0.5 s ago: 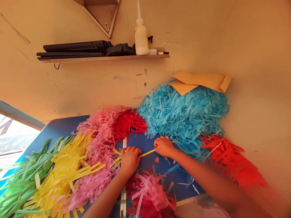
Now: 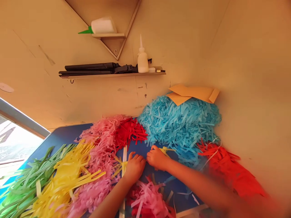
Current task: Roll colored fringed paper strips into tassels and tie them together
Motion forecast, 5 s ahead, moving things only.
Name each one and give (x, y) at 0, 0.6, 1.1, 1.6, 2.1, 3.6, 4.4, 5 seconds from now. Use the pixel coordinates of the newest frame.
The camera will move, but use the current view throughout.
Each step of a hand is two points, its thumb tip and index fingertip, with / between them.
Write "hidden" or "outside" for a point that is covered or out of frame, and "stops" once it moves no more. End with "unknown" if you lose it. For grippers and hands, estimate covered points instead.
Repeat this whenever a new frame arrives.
yellow fringed paper tassel: (146, 158) (147, 180) (145, 177) (136, 176) (136, 179) (127, 180) (131, 173) (147, 182)
left hand: (144, 162)/(146, 163) (139, 164)/(141, 164) (137, 163)/(136, 163) (136, 162)/(136, 162) (138, 167)/(139, 167) (148, 171)/(150, 174) (153, 181)/(152, 178) (150, 180)/(150, 183)
right hand: (149, 160)/(149, 163) (141, 165)/(144, 165) (142, 157)/(141, 158) (168, 142)/(163, 140) (162, 139)/(163, 136) (154, 172)/(151, 172) (151, 181)/(152, 178) (154, 179)/(152, 182)

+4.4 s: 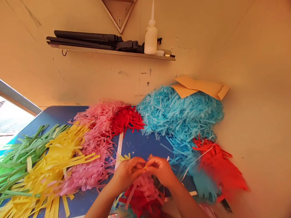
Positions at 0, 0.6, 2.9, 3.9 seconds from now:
yellow fringed paper tassel: (125, 159) (140, 169) hidden (141, 168)
right hand: (145, 169)/(145, 166) (147, 167)/(145, 170) (196, 140)/(191, 140) (158, 161)/(155, 167)

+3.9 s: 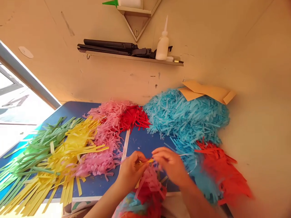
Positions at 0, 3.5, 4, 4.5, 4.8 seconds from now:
yellow fringed paper tassel: (145, 163) (140, 171) stops
green fringed paper tassel: hidden (34, 149) outside (32, 135) (89, 143)
left hand: (146, 162)/(145, 162) (32, 154)/(24, 153) outside (37, 104)/(46, 108) (103, 115)/(107, 118)

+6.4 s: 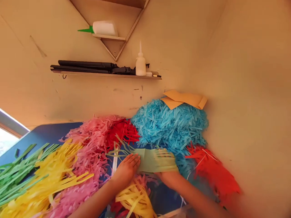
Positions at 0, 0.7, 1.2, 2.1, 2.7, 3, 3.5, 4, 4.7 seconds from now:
left hand: (135, 167)/(142, 161) (116, 160)/(123, 155) (137, 170)/(144, 162) (140, 158)/(139, 163) (140, 159)/(138, 162) (139, 161)/(138, 162) (140, 160)/(138, 159) (141, 169)/(143, 165) (140, 159)/(139, 163)

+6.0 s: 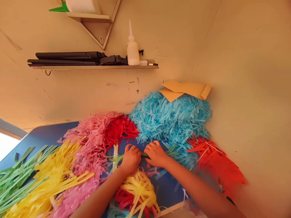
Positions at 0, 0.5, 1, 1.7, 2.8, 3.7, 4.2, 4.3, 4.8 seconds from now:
green fringed paper tassel: (144, 154) (145, 154) (145, 154) (144, 154) (145, 154) (136, 165) (101, 210) outside outside
left hand: (140, 155)/(141, 156) (137, 155)/(137, 157) (137, 153)/(135, 157) (142, 154)/(142, 154) (137, 155)/(141, 155) (120, 162)/(126, 162) (99, 186)/(106, 182) (95, 189)/(102, 184) (40, 201)/(45, 201)
right hand: (147, 155)/(148, 154) (153, 153)/(154, 155) (153, 152)/(155, 153) (145, 152)/(147, 153) (150, 151)/(150, 152) (125, 159)/(130, 165) (101, 184)/(108, 175) (96, 184)/(103, 177) (111, 164)/(110, 166)

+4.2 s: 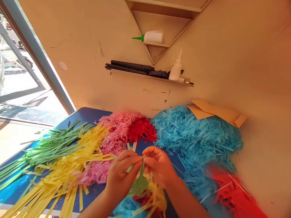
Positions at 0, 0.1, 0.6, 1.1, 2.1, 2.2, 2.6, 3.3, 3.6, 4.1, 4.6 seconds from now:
green fringed paper tassel: (140, 179) (137, 183) (102, 178) (117, 197) (134, 201) (137, 201) (141, 205) (144, 214) (145, 214) (147, 215) (149, 216)
left hand: (140, 161)/(145, 161) (138, 162)/(144, 161) (104, 154)/(105, 156) (131, 160)/(130, 162) (154, 164)/(154, 166) (154, 165)/(154, 168) (158, 170)/(159, 174) (160, 178)/(161, 182) (161, 180)/(165, 181) (165, 183)/(166, 180) (166, 181)/(168, 183)
right hand: (144, 160)/(144, 158) (141, 159)/(142, 157) (138, 153)/(136, 155) (145, 166)/(141, 166) (164, 158)/(161, 154) (162, 162)/(160, 159) (162, 171)/(161, 170) (165, 180)/(163, 181) (167, 179)/(164, 179) (168, 181)/(166, 185) (173, 182)/(170, 184)

